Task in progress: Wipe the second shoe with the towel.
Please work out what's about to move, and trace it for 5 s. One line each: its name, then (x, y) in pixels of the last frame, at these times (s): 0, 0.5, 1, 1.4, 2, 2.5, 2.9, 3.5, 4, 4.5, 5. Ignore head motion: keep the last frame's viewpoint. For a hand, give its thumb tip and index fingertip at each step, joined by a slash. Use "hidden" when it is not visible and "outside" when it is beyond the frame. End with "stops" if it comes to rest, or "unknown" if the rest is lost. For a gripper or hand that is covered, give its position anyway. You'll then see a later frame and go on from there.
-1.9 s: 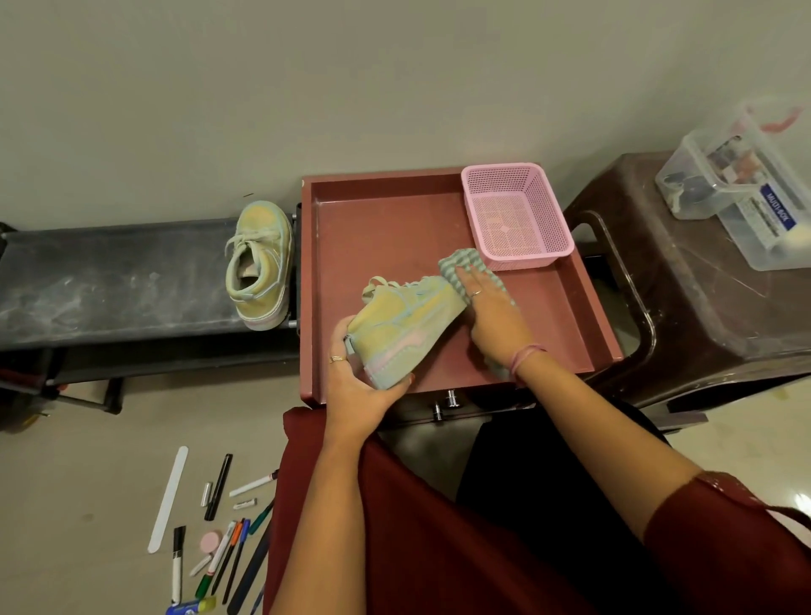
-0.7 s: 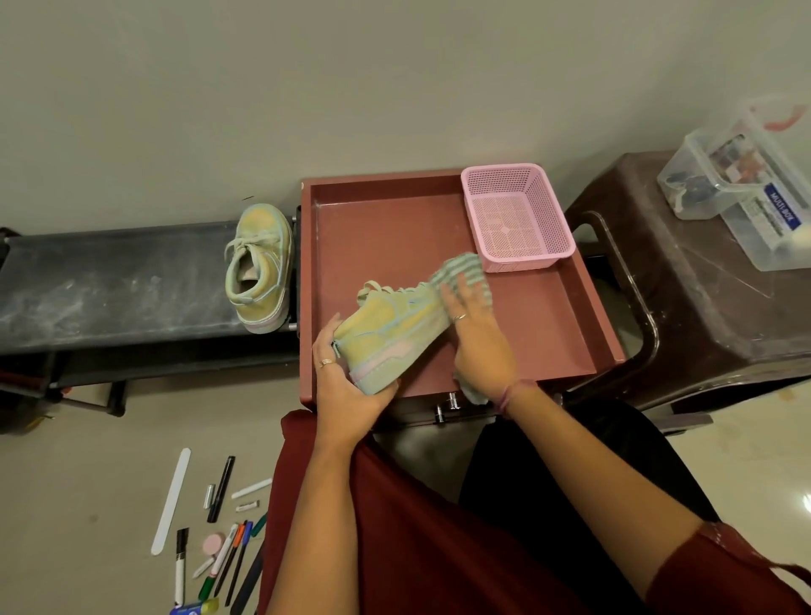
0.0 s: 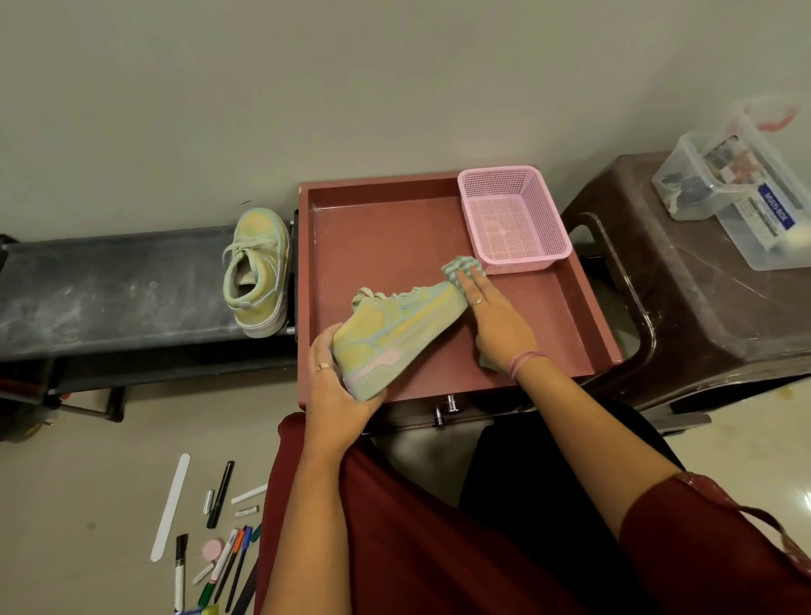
yellow and pale blue sneaker: (395, 335) (394, 335) (404, 341) (412, 339) (408, 340) (425, 326) (422, 330) (414, 331) (415, 332) (416, 344) (420, 342)
blue-green striped towel: (468, 276) (474, 295) (425, 305) (473, 301) (455, 302) (389, 348) (417, 317) (487, 305) (454, 322) (485, 315) (490, 338)
left hand: (387, 389)/(341, 326) (385, 385)/(329, 321) (390, 384)/(356, 323) (390, 383)/(363, 327) (388, 389)/(362, 328) (394, 369)/(373, 329) (400, 379)/(371, 328) (398, 382)/(368, 320) (397, 383)/(370, 322) (393, 379)/(370, 330) (389, 385)/(370, 329)
right hand: (490, 324)/(458, 272) (489, 338)/(467, 282) (447, 349)/(423, 316) (463, 351)/(448, 304) (466, 331)/(450, 304) (396, 381)/(376, 357) (412, 349)/(397, 315) (491, 346)/(465, 306) (469, 353)/(438, 316) (486, 361)/(464, 311) (480, 387)/(478, 322)

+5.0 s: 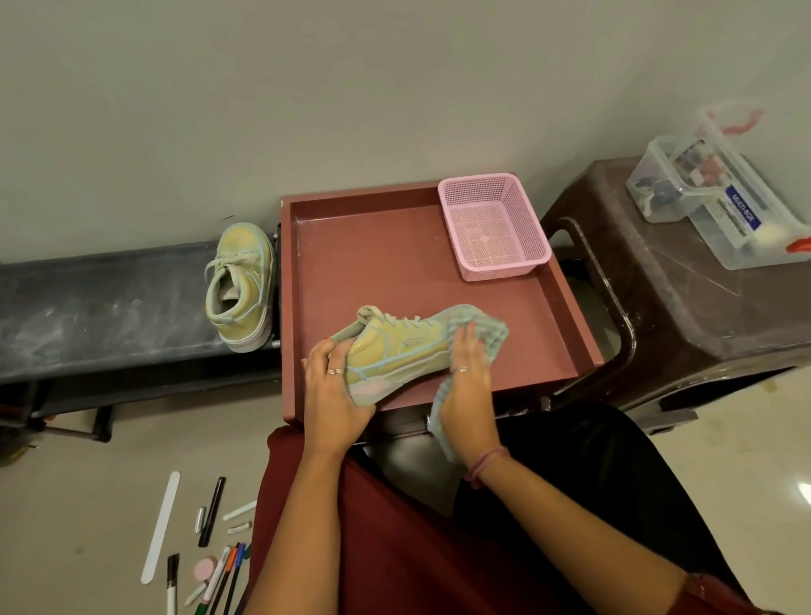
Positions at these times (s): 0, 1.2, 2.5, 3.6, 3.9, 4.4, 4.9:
blue-green striped towel: (471, 345) (489, 408) (474, 298) (469, 343) (517, 342) (450, 351) (425, 352)
left hand: (374, 395)/(352, 341) (374, 402)/(339, 328) (423, 396)/(378, 342) (420, 397)/(380, 342) (423, 398)/(380, 343) (413, 407)/(380, 344) (414, 406)/(380, 345)
right hand: (464, 394)/(459, 330) (493, 367)/(491, 347) (476, 312)/(464, 301) (479, 388)/(442, 362) (535, 352)/(521, 312) (471, 371)/(441, 359) (437, 387)/(412, 360)

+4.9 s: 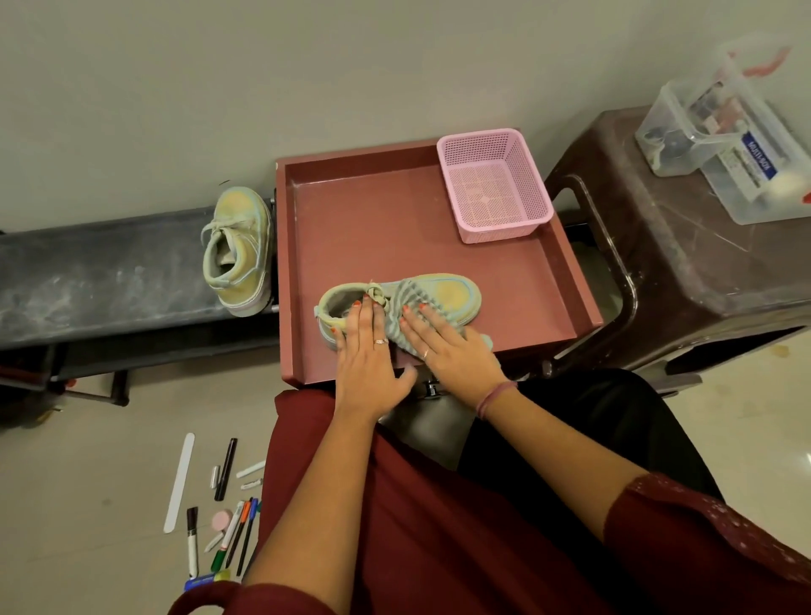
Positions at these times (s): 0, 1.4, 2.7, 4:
yellow and pale blue sneaker: (398, 308) (402, 315) (397, 288) (402, 288)
blue-green striped towel: (421, 313) (483, 324) (442, 295) (446, 312)
left hand: (410, 366)/(376, 306) (426, 339)/(364, 338) (426, 341)/(378, 304) (459, 363)/(383, 303)
right hand: (433, 347)/(408, 321) (494, 326)/(475, 282) (447, 339)/(425, 312) (465, 344)/(429, 324)

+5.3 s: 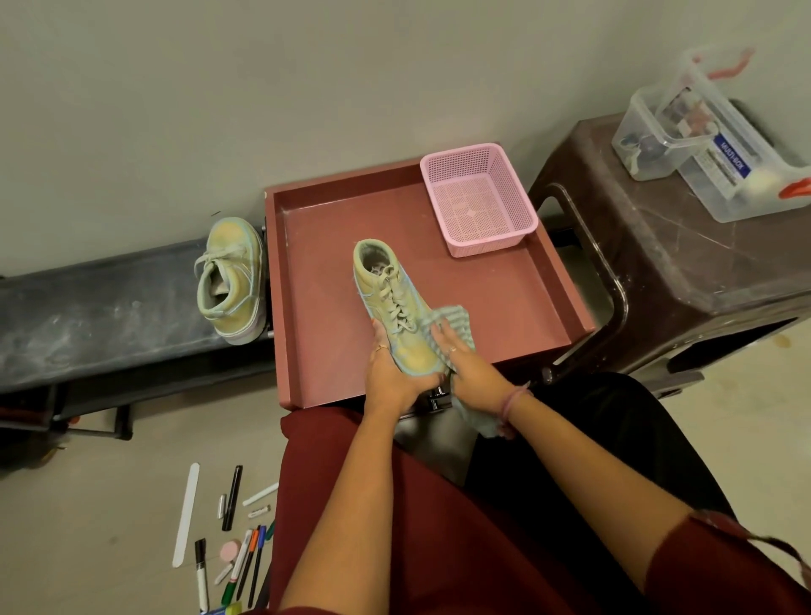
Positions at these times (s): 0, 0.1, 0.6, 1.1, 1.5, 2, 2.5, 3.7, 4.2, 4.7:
yellow and pale blue sneaker: (397, 308) (398, 308) (389, 308) (391, 312) (392, 323) (382, 313) (357, 316) (351, 318) (361, 315) (360, 316)
blue-green striped towel: (454, 339) (464, 380) (439, 342) (417, 332) (402, 261) (394, 272) (361, 306) (375, 309) (425, 280) (388, 313)
left hand: (447, 375)/(371, 320) (450, 376)/(373, 322) (442, 368)/(383, 339) (423, 392)/(376, 349) (419, 401)/(374, 353) (421, 364)/(365, 345) (372, 365)/(327, 349) (347, 358)/(321, 351) (349, 355)/(333, 347) (345, 340)/(321, 347)
right hand: (460, 380)/(437, 325) (471, 398)/(444, 344) (460, 382)/(426, 331) (453, 380)/(404, 332) (422, 301)/(386, 248) (418, 310)/(378, 270) (397, 351)/(345, 329) (389, 378)/(356, 310) (438, 345)/(415, 274) (408, 359)/(378, 302)

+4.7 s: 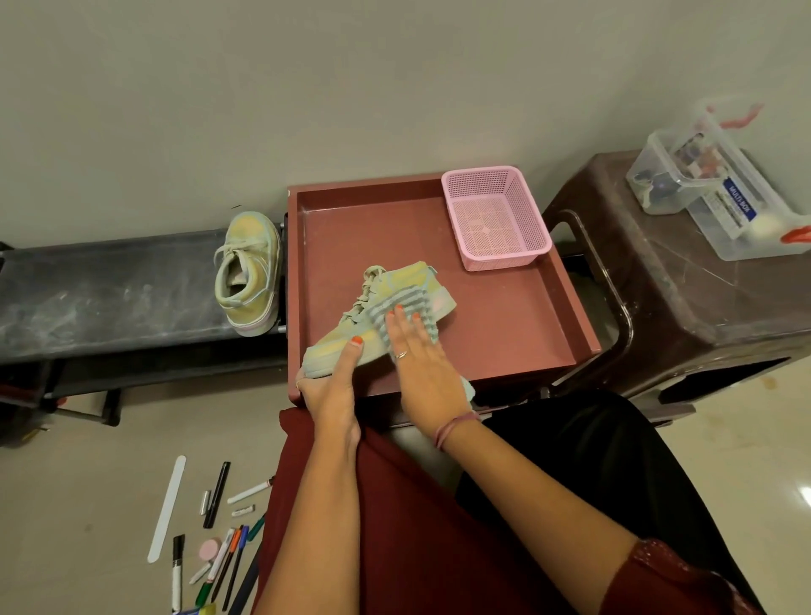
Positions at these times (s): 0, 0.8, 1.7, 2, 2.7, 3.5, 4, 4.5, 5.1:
blue-green striped towel: (407, 316) (437, 280) (394, 316) (419, 270) (418, 274) (416, 291) (460, 300) (407, 276) (412, 302)
left hand: (364, 338)/(334, 345) (370, 351)/(323, 339) (372, 350)/(323, 337) (380, 353)/(328, 337) (379, 354)/(330, 337) (385, 357)/(333, 337) (373, 350)/(327, 338) (379, 353)/(330, 338) (385, 356)/(336, 338)
right hand: (422, 363)/(398, 304) (436, 324)/(418, 262) (430, 369)/(384, 313) (433, 308)/(414, 249) (434, 311)/(401, 268) (439, 340)/(400, 286) (468, 355)/(450, 287) (406, 323)/(382, 281) (454, 349)/(408, 303)

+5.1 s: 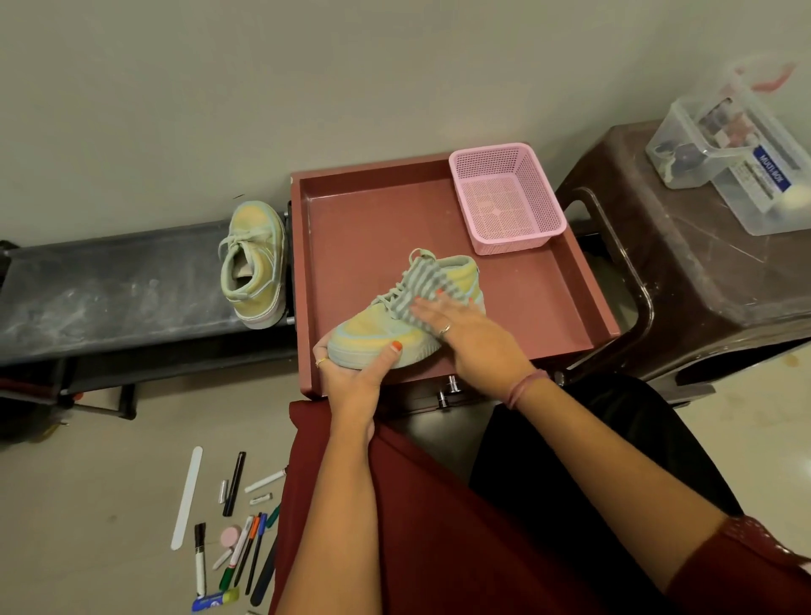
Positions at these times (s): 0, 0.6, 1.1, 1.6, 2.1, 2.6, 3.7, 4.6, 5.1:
blue-green striped towel: (423, 290) (406, 317) (408, 302) (442, 294) (484, 336) (438, 282) (491, 330) (492, 331) (440, 284)
left hand: (397, 348)/(346, 330) (406, 358)/(353, 327) (395, 350)/(348, 332) (383, 332)/(346, 334) (389, 333)/(348, 336) (393, 343)/(345, 332) stops
right hand: (468, 338)/(419, 292) (427, 363)/(384, 315) (454, 360)/(400, 320) (432, 364)/(430, 290) (473, 310)/(464, 273) (454, 337)/(423, 275) (484, 300)/(466, 254) (488, 302)/(463, 265) (461, 333)/(425, 282)

